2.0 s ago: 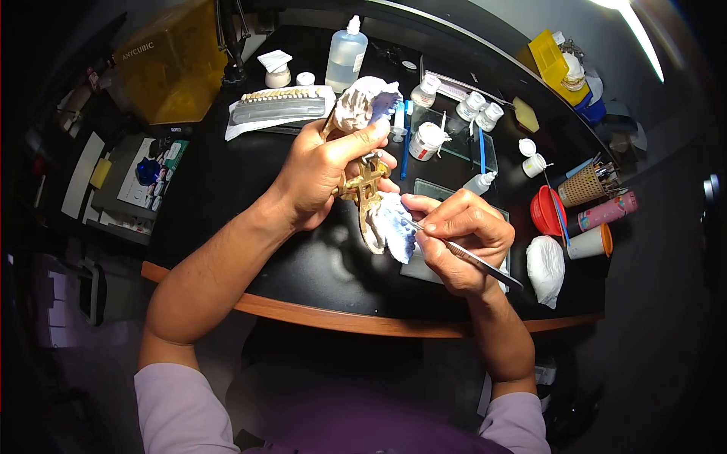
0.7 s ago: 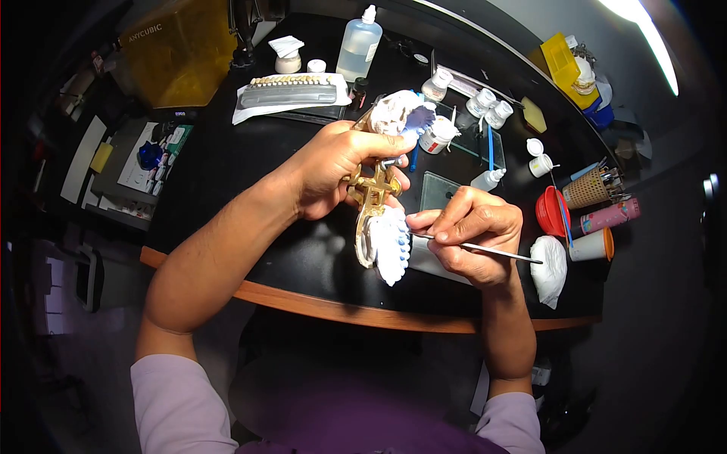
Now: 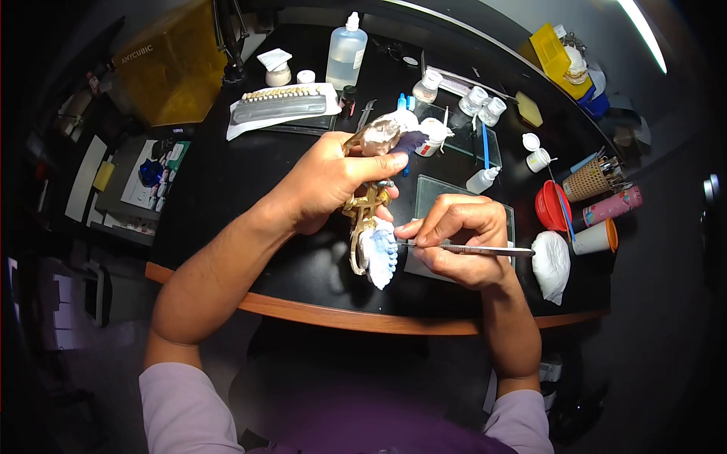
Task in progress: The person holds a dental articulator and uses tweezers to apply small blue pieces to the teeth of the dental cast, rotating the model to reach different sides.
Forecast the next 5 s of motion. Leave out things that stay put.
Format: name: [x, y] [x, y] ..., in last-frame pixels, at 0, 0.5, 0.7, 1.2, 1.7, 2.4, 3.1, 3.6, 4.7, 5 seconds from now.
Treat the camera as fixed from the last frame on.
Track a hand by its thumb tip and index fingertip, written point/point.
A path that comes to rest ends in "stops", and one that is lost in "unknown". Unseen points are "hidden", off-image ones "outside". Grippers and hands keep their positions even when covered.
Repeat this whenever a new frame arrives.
brass dental articulator with plaster casts: [366, 202] [369, 200] [371, 199] [371, 198] [372, 198] [375, 197] [375, 202] [374, 200] [374, 199] [371, 187]
flat-handled steel scalpel: [466, 249] [474, 246] [471, 246] [470, 246] [470, 243] [474, 237] [472, 237] [470, 238] [480, 240] [485, 238]
left hand: [405, 156]/[397, 166] [400, 146]/[395, 158] [401, 147]/[394, 160] [390, 143]/[390, 157] [392, 144]/[391, 159] [388, 145]/[391, 158] [392, 148]/[394, 160] [391, 148]/[393, 159] [379, 137]/[394, 153] [363, 126]/[385, 143]
right hand: [423, 251]/[429, 248] [424, 246]/[433, 243] [424, 247]/[431, 243] [425, 248]/[430, 245] [424, 244]/[427, 238] [425, 237]/[431, 232] [423, 239]/[431, 234] [422, 239]/[429, 234] [434, 231]/[444, 230] [440, 222]/[451, 220]

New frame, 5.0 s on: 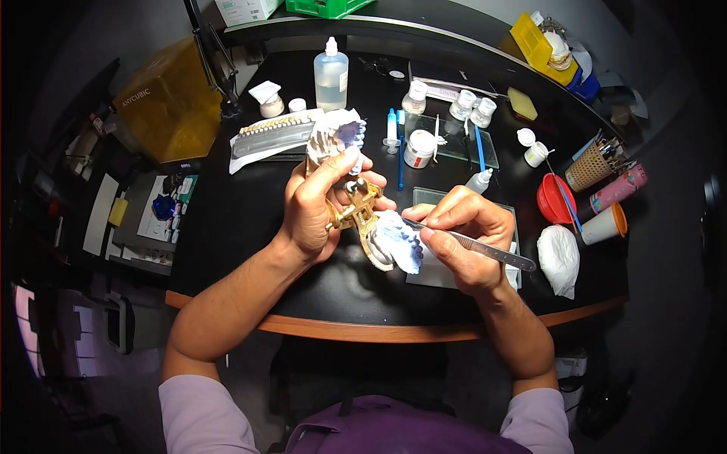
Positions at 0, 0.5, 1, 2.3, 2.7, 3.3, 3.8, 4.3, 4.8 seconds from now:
brass dental articulator with plaster casts: [358, 208] [344, 192] [337, 185] [335, 183] [335, 184] [336, 188] [364, 221] [388, 245] [366, 239]
left hand: [342, 152]/[367, 164] [316, 140]/[350, 149] [307, 133]/[340, 139] [310, 130]/[337, 140] [314, 133]/[339, 135] [316, 135]/[346, 141] [359, 168]/[388, 183] [393, 199]/[408, 208] [381, 185]/[392, 196]
right hand: [425, 234]/[434, 230] [434, 225]/[443, 225] [434, 231]/[444, 233] [432, 231]/[441, 233] [431, 233]/[441, 235] [431, 241]/[440, 240] [441, 220]/[451, 221] [437, 211]/[443, 207] [433, 211]/[440, 210]

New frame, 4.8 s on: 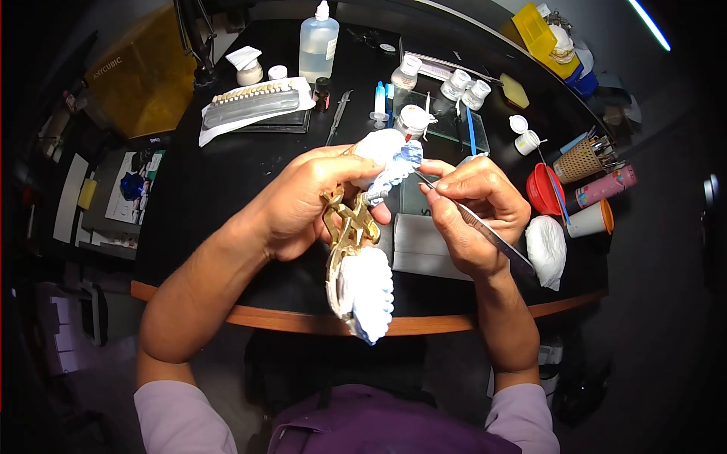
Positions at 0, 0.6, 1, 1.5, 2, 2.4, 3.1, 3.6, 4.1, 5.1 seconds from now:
left hand: [375, 161]/[385, 174] [370, 159]/[383, 176] [369, 158]/[388, 177] [370, 157]/[389, 176] [371, 155]/[401, 186] [373, 160]/[402, 186] [374, 162]/[403, 185] [375, 162]/[403, 191] [371, 161]/[404, 189] [376, 169]/[399, 193]

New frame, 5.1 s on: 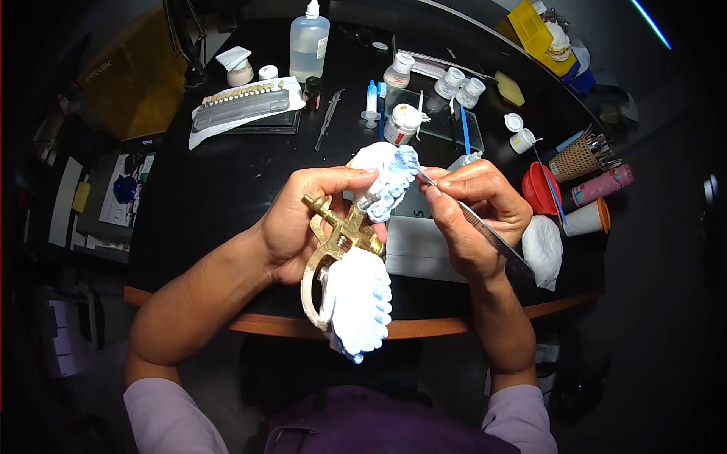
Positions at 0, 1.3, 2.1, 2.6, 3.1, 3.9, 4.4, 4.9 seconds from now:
brass dental articulator with plaster casts: [345, 230] [343, 231] [345, 226] [344, 225] [335, 221] [333, 222] [337, 224] [338, 226]
flat-handled steel scalpel: [475, 221] [460, 238] [452, 240] [448, 241] [466, 240] stops
left hand: [364, 172]/[389, 197] [346, 157]/[376, 181] [351, 159]/[377, 182] [350, 161]/[377, 183] [349, 159]/[389, 185] [357, 160]/[384, 193] stops
right hand: [433, 195]/[441, 190] [424, 215]/[427, 215] unknown

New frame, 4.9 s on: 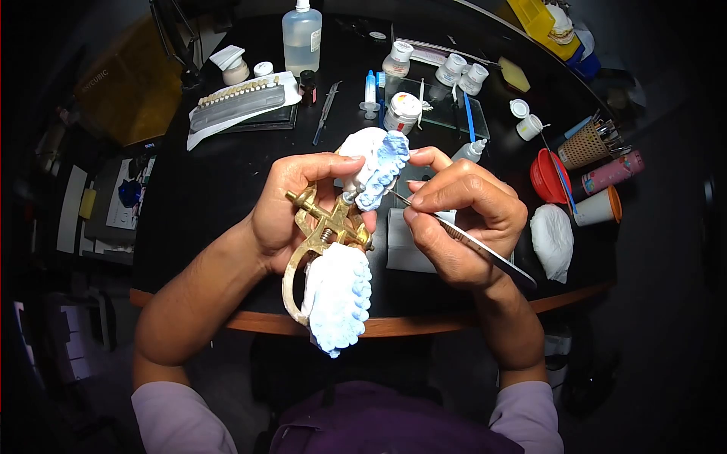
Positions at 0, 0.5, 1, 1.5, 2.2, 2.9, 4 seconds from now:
brass dental articulator with plaster casts: [332, 222] [313, 211] [314, 222] [333, 225] [315, 199] [301, 178] [288, 167]
left hand: [350, 156]/[383, 181] [327, 141]/[400, 149] [334, 149]/[401, 161] [333, 148]/[392, 156] [271, 125]/[313, 98] [250, 117]/[291, 96] [238, 111]/[274, 86]
right hand: [420, 211]/[422, 212] [420, 213]/[428, 210] [412, 216]/[419, 212] [423, 205]/[429, 201] [416, 217]/[423, 213] [414, 227]/[422, 225] [407, 232]/[419, 236]

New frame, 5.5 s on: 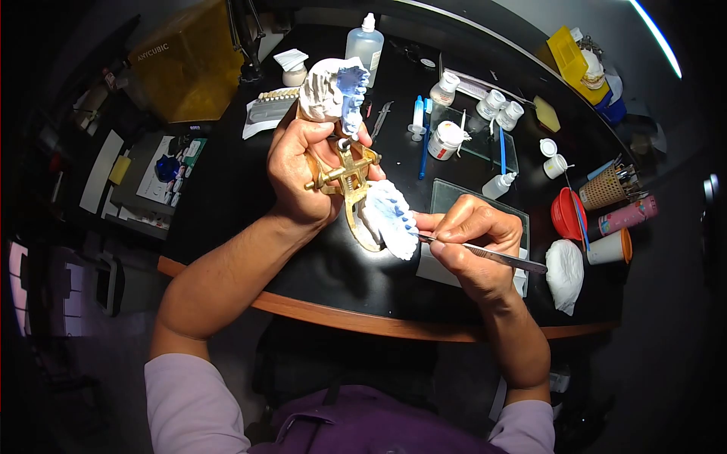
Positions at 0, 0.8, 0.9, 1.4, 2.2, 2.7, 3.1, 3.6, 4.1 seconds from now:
flat-handled steel scalpel: [480, 252] [481, 254] [481, 255] [473, 249] [474, 251] [471, 252] [468, 254] stops
left hand: [312, 123]/[348, 110] [311, 120]/[351, 105] [311, 119]/[350, 104] [326, 128]/[358, 103] [325, 123]/[358, 101] [325, 124]/[361, 100] stops
right hand: [437, 245]/[444, 244] [437, 250]/[446, 250] [436, 251]/[445, 251] [428, 257]/[439, 252] [426, 257]/[441, 252] [426, 258]/[437, 253] [423, 262]/[435, 255] stops

